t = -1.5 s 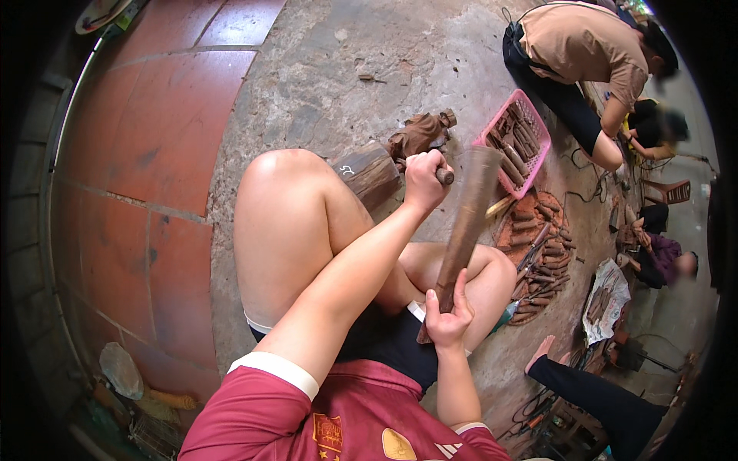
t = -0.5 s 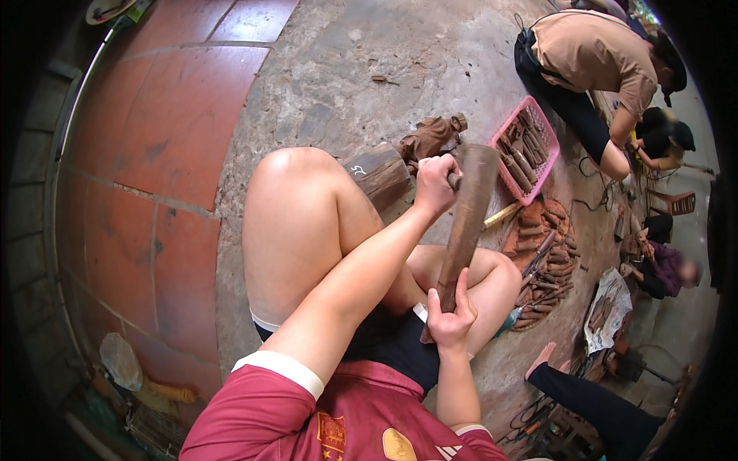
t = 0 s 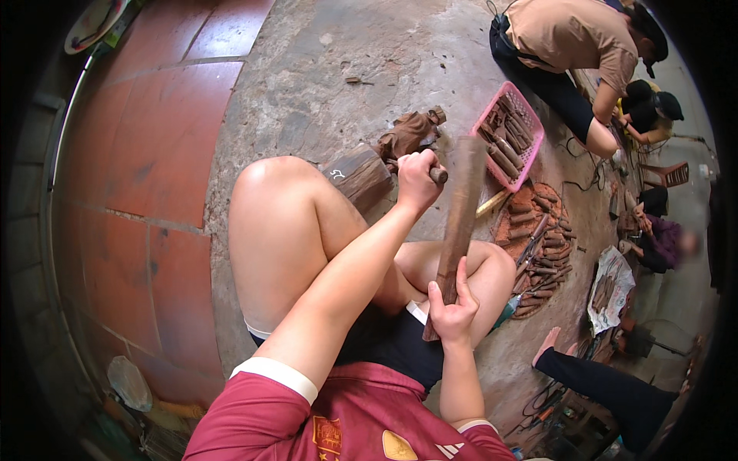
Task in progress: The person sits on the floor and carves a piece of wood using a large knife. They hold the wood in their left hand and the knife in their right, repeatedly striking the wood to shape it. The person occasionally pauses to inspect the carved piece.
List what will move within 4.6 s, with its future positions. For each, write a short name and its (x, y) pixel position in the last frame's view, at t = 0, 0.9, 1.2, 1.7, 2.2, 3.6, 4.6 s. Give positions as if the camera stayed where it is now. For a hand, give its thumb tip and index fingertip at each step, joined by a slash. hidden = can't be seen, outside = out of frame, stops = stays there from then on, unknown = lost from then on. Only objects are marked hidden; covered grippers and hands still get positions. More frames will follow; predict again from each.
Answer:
flat wooden mallet stick: (457, 233) (471, 234) (465, 236) (431, 234) (428, 235) (436, 238) (437, 233)
wood-handled carving chisel: (426, 171) (394, 108) (370, 121) (364, 133) (418, 176) (425, 175) (433, 164)
left hand: (441, 165)/(433, 166) (418, 109)/(403, 108) (379, 137)/(367, 123) (370, 153)/(358, 137) (432, 183)/(429, 173) (451, 186)/(438, 179) (454, 166)/(437, 162)
right hand: (434, 285)/(465, 256) (450, 269)/(472, 247) (445, 260)/(465, 238) (421, 254)/(438, 233) (421, 252)/(436, 231) (428, 257)/(440, 234) (431, 256)/(444, 234)

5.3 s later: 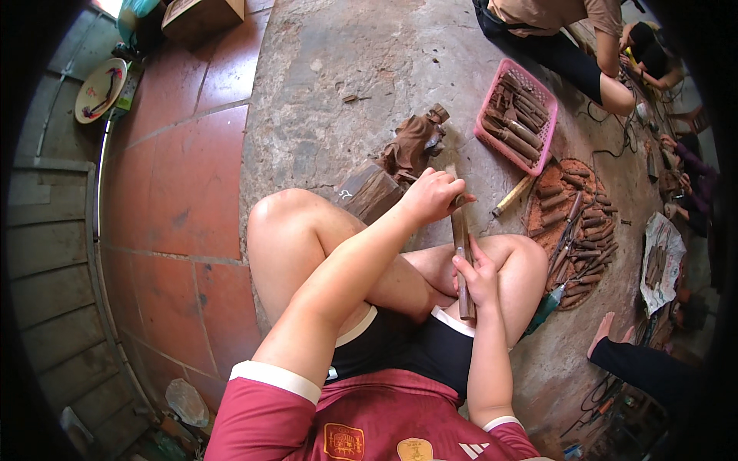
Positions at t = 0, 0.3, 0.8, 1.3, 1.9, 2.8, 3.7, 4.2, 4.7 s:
flat wooden mallet stick: (461, 242) (460, 236) (461, 240) (460, 233) (449, 218) (445, 232) (446, 231) (452, 226) (452, 226)
wood-handled carving chisel: (436, 191) (432, 166) (426, 174) (433, 170) (417, 161) (418, 163) (419, 163) (434, 189) (432, 194)
left hand: (470, 199)/(452, 194) (455, 158)/(434, 162) (459, 182)/(446, 181) (456, 161)/(436, 167) (436, 150)/(427, 151) (437, 159)/(412, 166) (440, 162)/(415, 167) (450, 191)/(432, 187) (450, 196)/(433, 193)
right hand: (455, 259)/(467, 233) (454, 259)/(468, 234) (455, 258)/(467, 233) (454, 257)/(464, 231) (442, 256)/(460, 235) (432, 246)/(450, 222) (432, 247)/(452, 222) (439, 252)/(458, 228) (440, 252)/(458, 228)

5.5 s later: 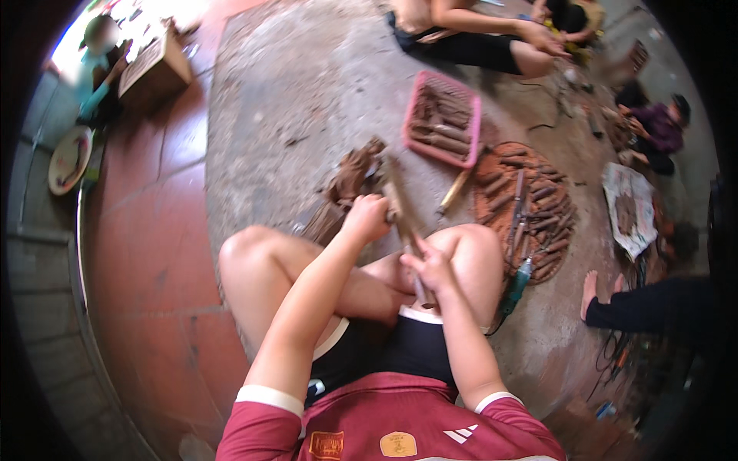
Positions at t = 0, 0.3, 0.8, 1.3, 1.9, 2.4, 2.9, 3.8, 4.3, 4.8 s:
flat wooden mallet stick: (407, 233) (414, 239) (412, 240) (406, 242) (404, 238) (395, 237) (408, 227) (441, 218) (433, 233) (432, 239)
wood-handled carving chisel: (378, 214) (382, 208) (350, 170) (334, 172) (324, 173) (329, 174) (312, 177) (371, 209) (383, 210) (374, 200)
left hand: (388, 217)/(383, 210) (397, 209)/(389, 202) (366, 166)/(358, 172) (354, 161)/(345, 182) (339, 166)/(338, 182) (337, 169)/(334, 183) (326, 170)/(325, 183) (383, 207)/(372, 205) (395, 196)/(385, 205) (386, 186)/(374, 197)
right hand: (402, 258)/(414, 234) (409, 255)/(417, 234) (409, 256)/(415, 234) (404, 256)/(411, 233) (398, 257)/(408, 234) (388, 255)/(404, 233) (406, 255)/(403, 232) (424, 282)/(432, 260) (429, 296)/(437, 274) (426, 299)/(433, 282)

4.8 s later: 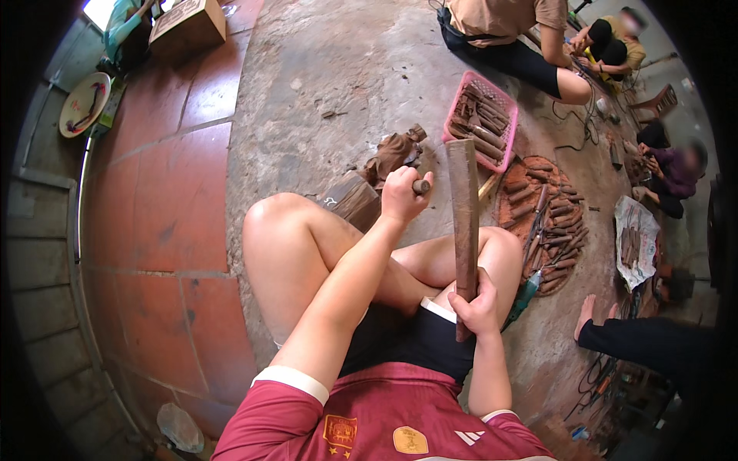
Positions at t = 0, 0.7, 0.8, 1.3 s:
flat wooden mallet stick: (466, 234) (420, 215) (413, 207) (411, 204)
left hand: (427, 175)/(413, 184) (406, 171)/(401, 164) (390, 166)/(388, 158) (404, 173)/(398, 181)
right hand: (453, 292)/(460, 276) (428, 278)/(444, 257) (422, 277)/(438, 254) (421, 275)/(438, 251)

